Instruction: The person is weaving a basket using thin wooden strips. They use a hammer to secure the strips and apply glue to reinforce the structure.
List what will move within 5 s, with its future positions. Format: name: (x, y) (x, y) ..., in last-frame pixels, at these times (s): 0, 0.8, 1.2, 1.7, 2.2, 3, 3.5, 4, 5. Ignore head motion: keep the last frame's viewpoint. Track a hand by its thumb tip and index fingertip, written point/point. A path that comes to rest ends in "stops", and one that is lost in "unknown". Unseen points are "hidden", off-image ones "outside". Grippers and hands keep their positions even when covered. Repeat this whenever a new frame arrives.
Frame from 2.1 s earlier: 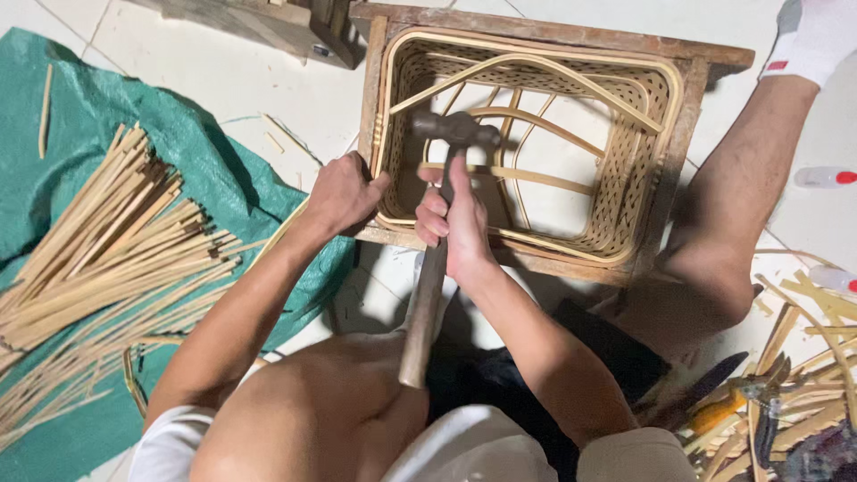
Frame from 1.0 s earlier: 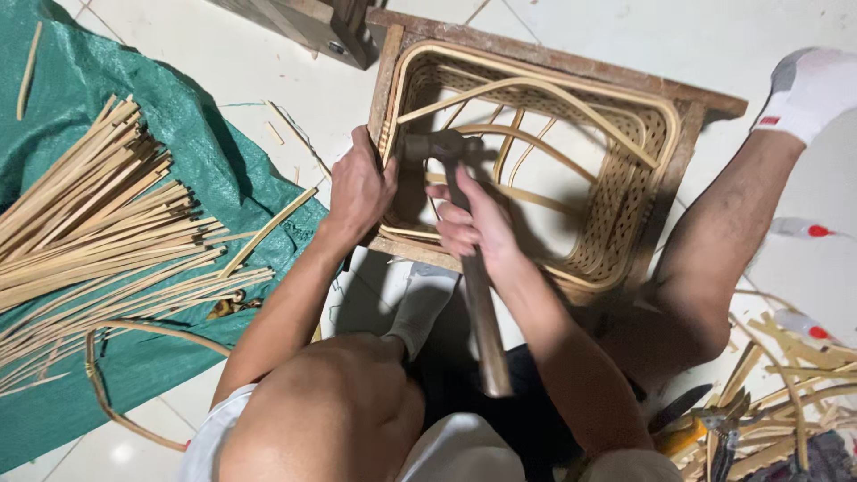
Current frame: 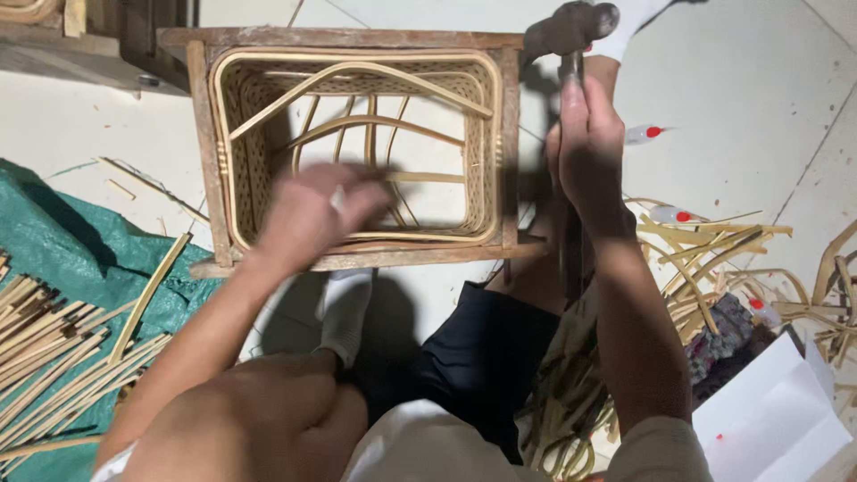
hammer with wooden handle: (573, 127) (560, 230) (573, 253) (548, 292) (500, 298) (307, 269) (575, 186) (513, 170) (522, 132)
left hand: (380, 200)/(369, 166) (418, 275)/(404, 234) (420, 278)/(411, 229) (422, 281)/(416, 234) (415, 285)/(390, 249) (405, 287)/(392, 244) (362, 128)/(345, 92) (399, 78)/(357, 6) (452, 89)/(396, 55)
right hand: (572, 101)/(552, 100) (552, 223)/(546, 206) (563, 258)/(557, 239) (544, 301)/(544, 280) (494, 308)/(493, 284) (277, 276)/(263, 248) (585, 165)/(558, 156) (502, 143)/(489, 124) (511, 112)/(502, 91)

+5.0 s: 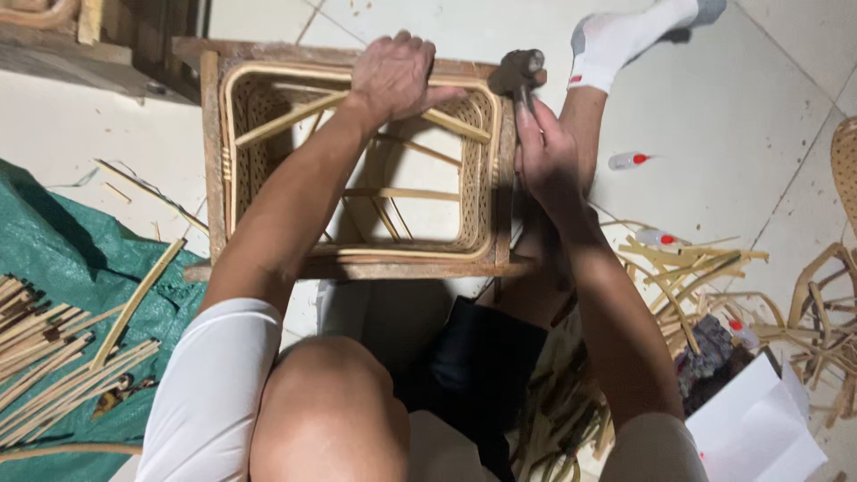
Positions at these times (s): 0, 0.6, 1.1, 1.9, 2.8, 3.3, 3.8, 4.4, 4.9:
hammer with wooden handle: (532, 134) (545, 177) (530, 268) (525, 326) (541, 303) (581, 338) (566, 361) hidden hidden
left hand: (466, 100)/(414, 71) (464, 101)/(409, 71) (460, 129)/(449, 49) (413, 292)/(402, 246) (413, 296)/(394, 254) (395, 294)/(383, 221) (377, 289)/(365, 245) (258, 218)/(224, 185) (242, 236)/(241, 228)
right hand: (524, 116)/(515, 99) (539, 169)/(539, 157) (516, 261)/(515, 239) (512, 323)/(516, 294) (525, 298)/(533, 268) (571, 349)/(575, 337) (554, 365)/(566, 359) (546, 367)/(556, 370) (568, 366)/(575, 360)

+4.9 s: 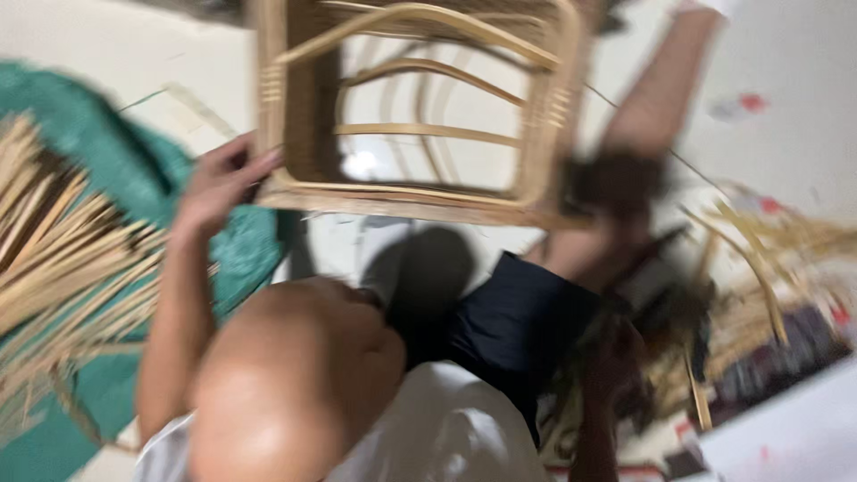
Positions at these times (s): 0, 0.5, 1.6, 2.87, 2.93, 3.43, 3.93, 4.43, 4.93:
hammer with wooden handle: hidden (617, 324) (353, 226) (601, 302) (601, 302) hidden hidden hidden hidden
thin bamboo strip: hidden hidden hidden hidden hidden (729, 81) (583, 81) (433, 81) (417, 97)
left hand: (279, 158)/(280, 152) (285, 147)/(279, 152) (210, 119)/(245, 153) (431, 215)/(418, 159) (432, 221)/(424, 151) (376, 165)/(354, 100) (265, 86)/(236, 64) (253, 71)/(229, 50) (253, 75)/(212, 38)
right hand: (614, 324)/(624, 319) (603, 339)/(608, 332) (357, 241)/(359, 210) (655, 211)/(665, 188) (653, 189)/(659, 167) (763, 93)/(760, 75) unknown

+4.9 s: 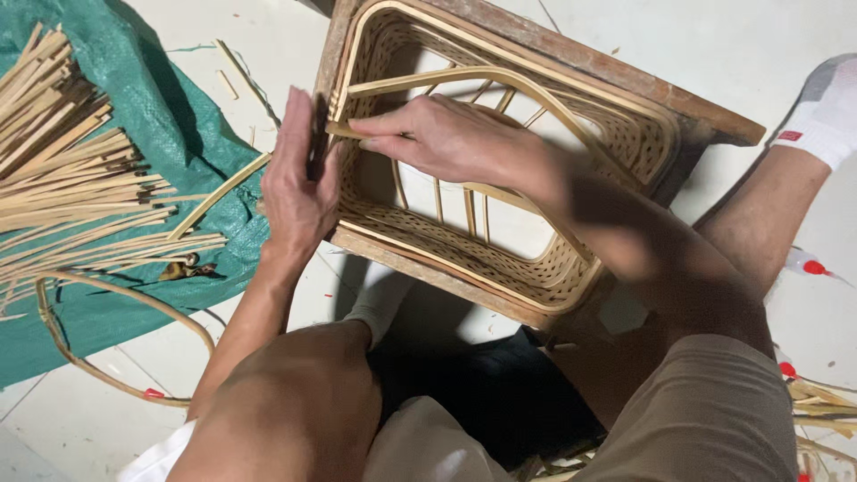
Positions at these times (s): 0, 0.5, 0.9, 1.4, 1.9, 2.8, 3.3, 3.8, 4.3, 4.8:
red-handled pliers: (697, 413) (697, 413) (697, 413) (697, 413) (697, 413) (761, 342) (397, 150) (397, 135) (426, 150) (629, 360)
thin bamboo strip: (502, 181) (487, 153) (465, 139) (511, 143) stops
left hand: (341, 145)/(309, 98) (334, 150)/(333, 108) (348, 154)/(314, 115) (362, 154)/(340, 139) (336, 126)/(337, 132) (363, 145)/(327, 132) (358, 152)/(330, 125) (361, 145)/(339, 124) (375, 156)/(329, 97) (662, 123)/outside
right hand: (376, 147)/(354, 125) (375, 148)/(370, 133) (474, 189)/(494, 155) (761, 466)/(769, 457) (645, 410)/(671, 414) (708, 358)/(704, 327) (404, 187)/(441, 210) (413, 171)/(442, 187) (435, 193)/(457, 216) (610, 364)/(567, 342)

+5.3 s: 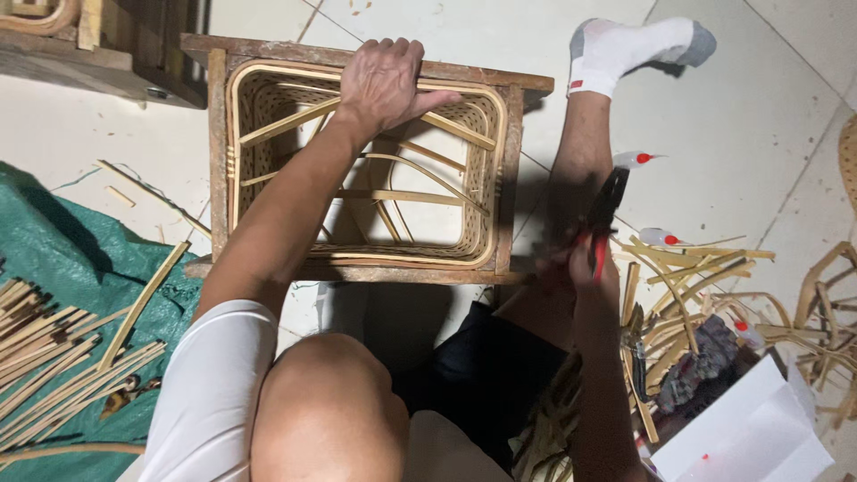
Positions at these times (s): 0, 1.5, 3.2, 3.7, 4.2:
red-handled pliers: (601, 228) (536, 180) stops
dark-bladed knife: hidden (612, 335) hidden (553, 28) (655, 338)
left hand: (459, 97)/(405, 64) (395, 80)/(385, 58) (404, 123)/(362, 51) (405, 98)/(353, 65) unknown
right hand: (579, 255)/(572, 243) (605, 346)/(616, 347) unknown

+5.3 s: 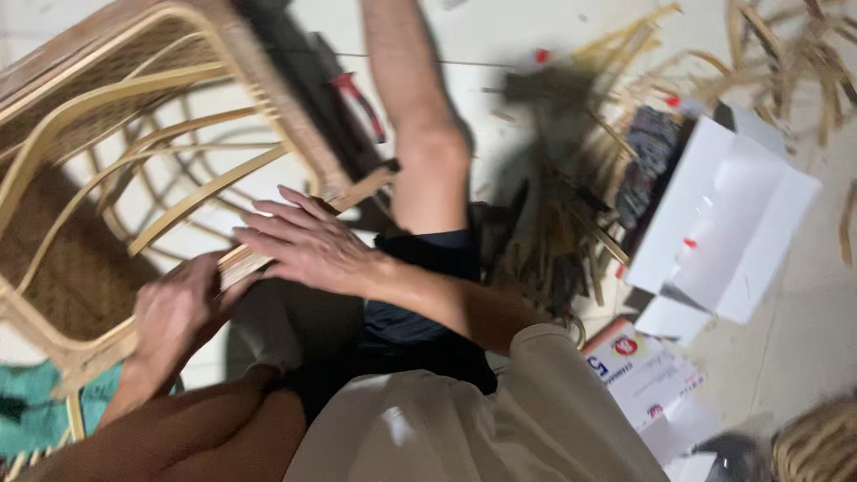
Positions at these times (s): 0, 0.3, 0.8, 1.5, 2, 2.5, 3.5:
flat bamboo strip: hidden hidden (535, 85) outside outside (91, 210) (104, 230)
left hand: (247, 284)/(210, 279) (230, 285)/(189, 286) (232, 292)/(175, 226) (249, 286)/(209, 273) (5, 309)/outside outside outside
right hand: (279, 271)/(256, 228) (525, 139)/(525, 125) (548, 107)/(551, 100) (581, 21)/(572, 8) outside outside (17, 302)/(10, 301)

